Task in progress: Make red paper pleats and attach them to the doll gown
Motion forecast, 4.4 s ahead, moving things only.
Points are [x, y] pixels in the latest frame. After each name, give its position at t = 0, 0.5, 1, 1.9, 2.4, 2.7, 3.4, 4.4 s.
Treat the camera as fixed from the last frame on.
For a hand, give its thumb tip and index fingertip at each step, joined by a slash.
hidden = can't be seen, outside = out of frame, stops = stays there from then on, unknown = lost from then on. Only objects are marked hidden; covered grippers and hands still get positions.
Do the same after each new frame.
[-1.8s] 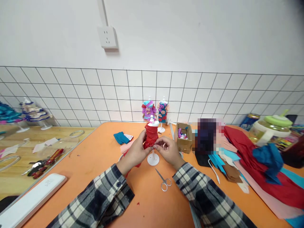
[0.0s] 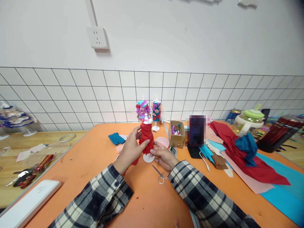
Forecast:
white tape roll: [126, 161] [126, 161] [126, 161] [126, 161] [126, 161] [124, 161] [125, 162] [122, 155]
small silver scissors: [161, 175] [161, 175] [161, 175] [161, 175] [161, 175] [161, 175] [155, 174] [133, 166]
left hand: [149, 140]/[145, 128] [149, 143]/[146, 129] [138, 170]/[146, 167] [114, 156]/[115, 157] [122, 166]/[124, 165] [124, 167]/[124, 170] [129, 171]/[128, 171] [118, 152]/[120, 158]
right hand: [150, 151]/[150, 145] [155, 160]/[151, 159] [154, 163]/[149, 163] [155, 162]/[153, 156] [155, 167]/[155, 168] [156, 171]/[156, 171] [161, 175]/[160, 170] [141, 168]/[137, 165]

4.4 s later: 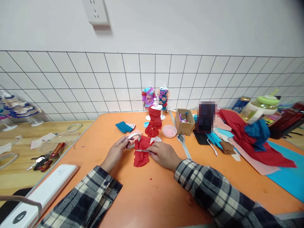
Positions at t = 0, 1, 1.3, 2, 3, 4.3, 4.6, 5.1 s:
white tape roll: [133, 141] [132, 139] [132, 139] [134, 143] [130, 137] [140, 145] [139, 145] [140, 148]
left hand: [129, 138]/[130, 144] [127, 138]/[131, 140] [129, 139]/[132, 140] [141, 156]/[139, 142] [131, 140]/[132, 142] [143, 153]/[143, 139] [142, 153]/[142, 139] [144, 152]/[148, 146]
right hand: [151, 153]/[147, 151] [149, 152]/[146, 150] [150, 151]/[146, 150] [150, 154]/[145, 151] [148, 149]/[145, 150] [153, 146]/[150, 147] [152, 154]/[149, 149] [158, 149]/[154, 148]

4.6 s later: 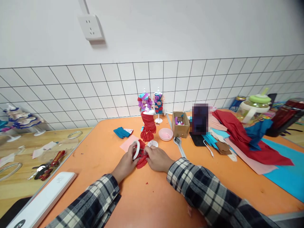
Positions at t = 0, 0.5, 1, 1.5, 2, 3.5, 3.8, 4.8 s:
white tape roll: [136, 150] [136, 153] [131, 149] [139, 157] [139, 158] [137, 155] [136, 154] [139, 161]
strip of white tape: hidden hidden hidden hidden hidden [156, 153] [149, 147] [160, 162]
left hand: [139, 158]/[139, 144] [140, 156]/[144, 150] [134, 161]/[137, 158] [148, 169]/[148, 166] [148, 168]/[147, 163] [137, 160]/[136, 167] [139, 163]/[138, 168] [144, 172]/[142, 175]
right hand: [149, 158]/[146, 153] [155, 153]/[150, 152] [156, 154]/[151, 148] [149, 162]/[149, 160] [150, 162]/[147, 157] [176, 143]/[174, 144] [164, 155]/[162, 141] [151, 172]/[151, 173]

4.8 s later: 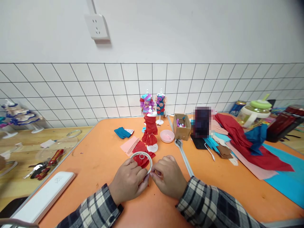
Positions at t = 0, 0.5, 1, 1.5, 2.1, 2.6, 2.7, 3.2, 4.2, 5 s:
white tape roll: [141, 163] [138, 161] [113, 150] stops
strip of white tape: [163, 165] [170, 173] [204, 126] [174, 126] [165, 125] stops
left hand: [146, 174]/[144, 177] [137, 165]/[137, 172] [121, 151]/[118, 153] [153, 125]/[148, 115] [152, 125]/[149, 121] stops
right hand: [153, 174]/[153, 175] [150, 198]/[152, 201] [185, 141]/[206, 130] [164, 133]/[172, 127] [157, 135]/[164, 127] [159, 136]/[161, 125] [159, 136]/[161, 125] [160, 136]/[160, 125] [157, 136]/[160, 125] [152, 136]/[161, 124]

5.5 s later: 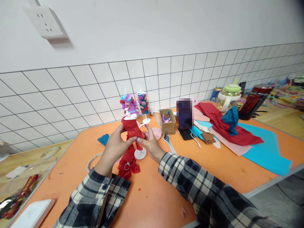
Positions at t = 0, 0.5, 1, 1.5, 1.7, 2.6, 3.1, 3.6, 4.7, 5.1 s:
strip of white tape: [143, 125] [147, 128] [160, 134] [162, 141] [166, 141] [171, 148] [180, 149] stops
left hand: [136, 136]/[133, 126] [135, 135]/[130, 131] [134, 135]/[130, 128] [134, 137]/[129, 128] [132, 136]/[125, 124] [127, 137]/[122, 126] [131, 138]/[130, 132] [134, 137]/[131, 132] [132, 136]/[129, 135] [132, 136]/[130, 133]
right hand: [138, 138]/[145, 124] [145, 136]/[148, 127] [160, 132]/[161, 135] [161, 144]/[163, 144] [164, 146]/[161, 138] [173, 147]/[174, 143] [141, 145]/[141, 147] [138, 142]/[139, 145] [143, 142]/[140, 140] [136, 145]/[138, 143]

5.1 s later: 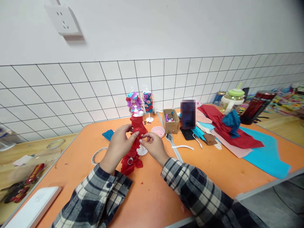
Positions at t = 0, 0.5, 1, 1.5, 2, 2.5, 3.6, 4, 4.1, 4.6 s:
strip of white tape: [183, 146] [183, 146] [183, 146] [182, 145] [156, 169] [142, 161] [140, 167] [133, 168] [133, 171] [128, 173]
small red paper pleat: [142, 139] [150, 145] [162, 162] stops
left hand: [138, 131]/[136, 129] [136, 131]/[133, 123] [127, 156]/[132, 154] [135, 169]/[143, 168] [153, 179]/[152, 158] [147, 163]/[148, 170] [144, 163]/[145, 167] [132, 157]/[139, 153] [132, 158]/[139, 157] [132, 162]/[139, 161]
right hand: [140, 140]/[142, 138] [150, 147]/[152, 148] [177, 145]/[177, 146] [189, 146]/[189, 146] [166, 165]/[165, 166] [146, 155]/[146, 155] [161, 166]/[156, 162] [193, 201]/[185, 206] [196, 201]/[183, 199] [211, 190]/[198, 180]

